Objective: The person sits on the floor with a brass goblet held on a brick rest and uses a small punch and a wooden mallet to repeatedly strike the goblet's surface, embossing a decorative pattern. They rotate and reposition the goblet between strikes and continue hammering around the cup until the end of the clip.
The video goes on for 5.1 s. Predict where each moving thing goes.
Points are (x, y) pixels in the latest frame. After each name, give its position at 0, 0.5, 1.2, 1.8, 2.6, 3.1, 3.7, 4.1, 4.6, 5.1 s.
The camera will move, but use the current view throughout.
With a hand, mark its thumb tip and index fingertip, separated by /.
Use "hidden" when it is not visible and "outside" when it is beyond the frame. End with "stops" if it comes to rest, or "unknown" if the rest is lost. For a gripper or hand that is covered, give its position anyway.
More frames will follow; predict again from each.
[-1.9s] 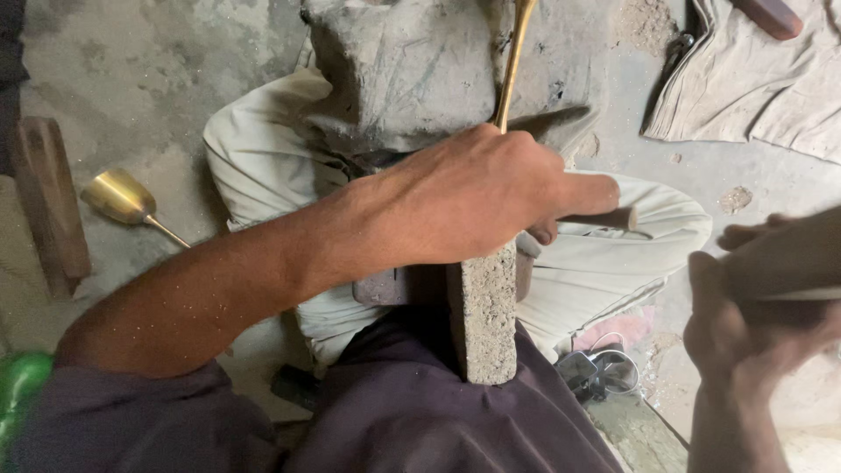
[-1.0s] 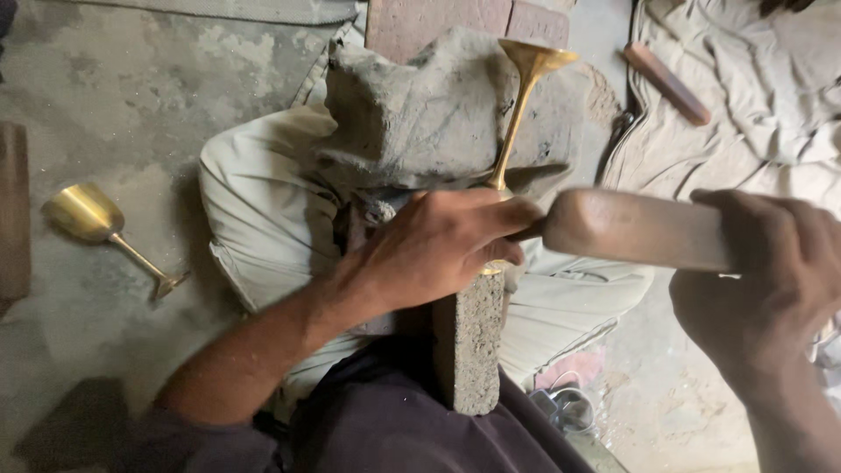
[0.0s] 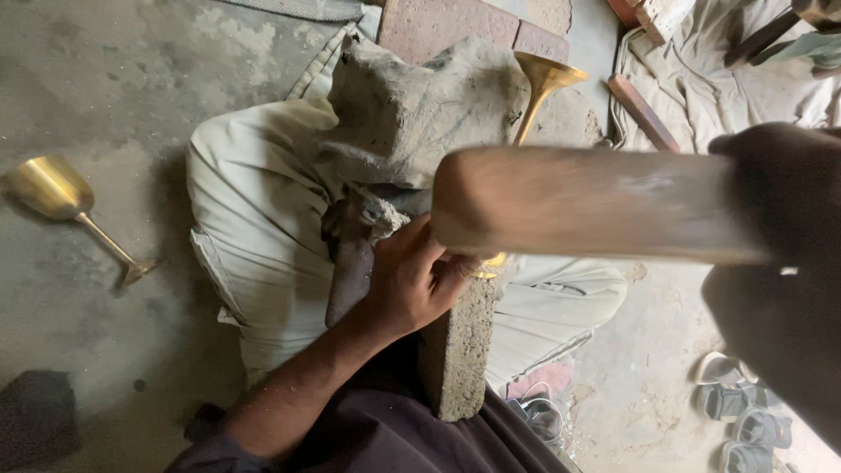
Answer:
wooden mallet: (631, 205) (645, 229) (608, 260) (647, 237) (546, 297) (574, 262) (489, 226) (491, 192) (510, 205) (485, 167)
small metal punch: hidden hidden (485, 235) (479, 240) (450, 217) (431, 223) stops
left hand: (481, 259)/(472, 224) (512, 267)/(522, 236) (485, 262)/(487, 234) (473, 266)/(480, 231) (460, 239)/(466, 207) (441, 245)/(448, 216) (435, 245)/(445, 222) (444, 245)/(454, 218) (432, 243)/(429, 218) (442, 245)/(451, 213)
right hand: (731, 212)/(694, 199) (705, 229)/(691, 203) (676, 293)/(665, 259) (631, 278)/(644, 245) (567, 328)/(583, 296) (529, 313)/(568, 298) (538, 266)/(558, 247) (529, 261)/(557, 233) (535, 271)/(574, 235) (550, 225)/(570, 196)

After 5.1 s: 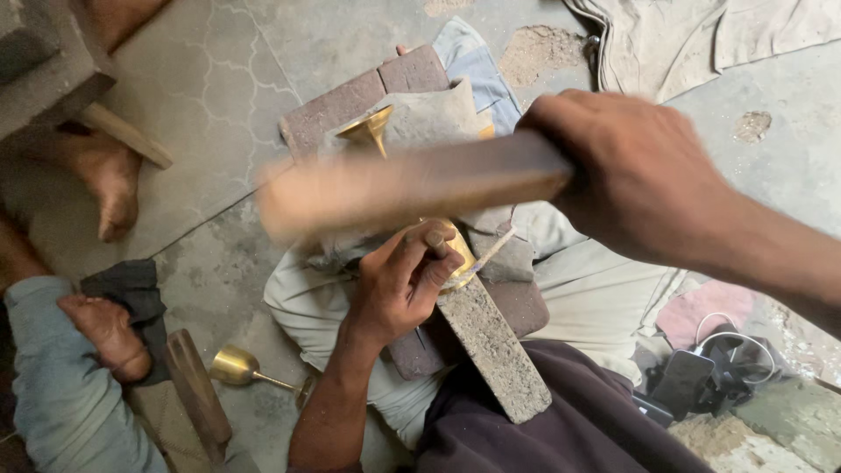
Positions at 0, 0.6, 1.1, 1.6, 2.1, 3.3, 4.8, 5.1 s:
wooden mallet: (440, 181) (439, 168) (479, 213) (463, 221) (496, 140) (463, 103) (519, 210) (491, 164)
small metal punch: (438, 246) (437, 246) (435, 247) (433, 248) (432, 249) (438, 243) hidden (475, 244)
left hand: (457, 261)/(446, 232) (459, 261)/(448, 239) (462, 276)/(465, 250) (462, 279)/(458, 261) (459, 262)/(445, 236) (461, 262)/(449, 236) (488, 270)/(489, 239) (487, 271)/(486, 236)
right hand: (536, 183)/(530, 147) (530, 203)/(528, 170) (549, 194)/(534, 177) (556, 204)/(540, 181) (568, 220)/(576, 158) (554, 183)/(539, 153) (605, 176)/(578, 159) (608, 177)/(589, 159)

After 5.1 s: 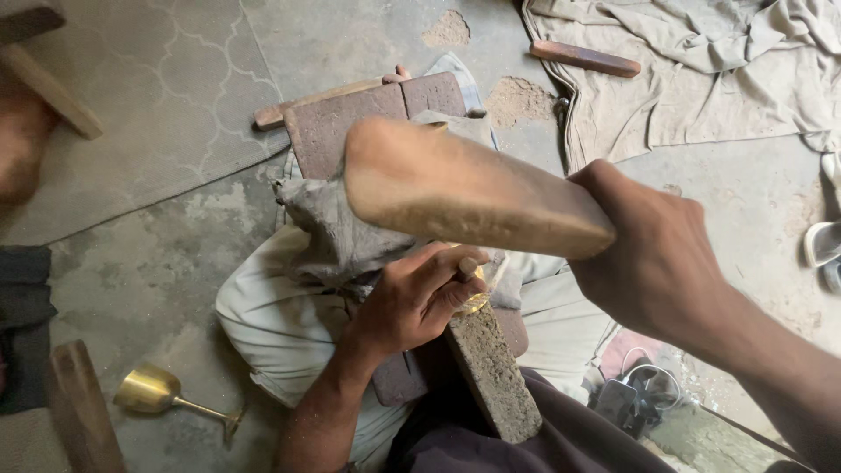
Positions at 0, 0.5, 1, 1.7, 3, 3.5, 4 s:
wooden mallet: (486, 194) (511, 235) (528, 247) (646, 179) (606, 210) (687, 122) (641, 134)
left hand: (475, 297)/(476, 262) (480, 301)/(484, 277) (476, 308)/(484, 284) (478, 300)/(471, 265) (477, 289)/(474, 270) (475, 289)/(474, 259) (476, 295)/(476, 260)
right hand: (592, 221)/(577, 203) (600, 229)/(592, 218) (623, 239)/(605, 221) (648, 260)/(664, 187) (665, 194)/(633, 175) (614, 223)/(594, 180) (636, 196)/(618, 155)

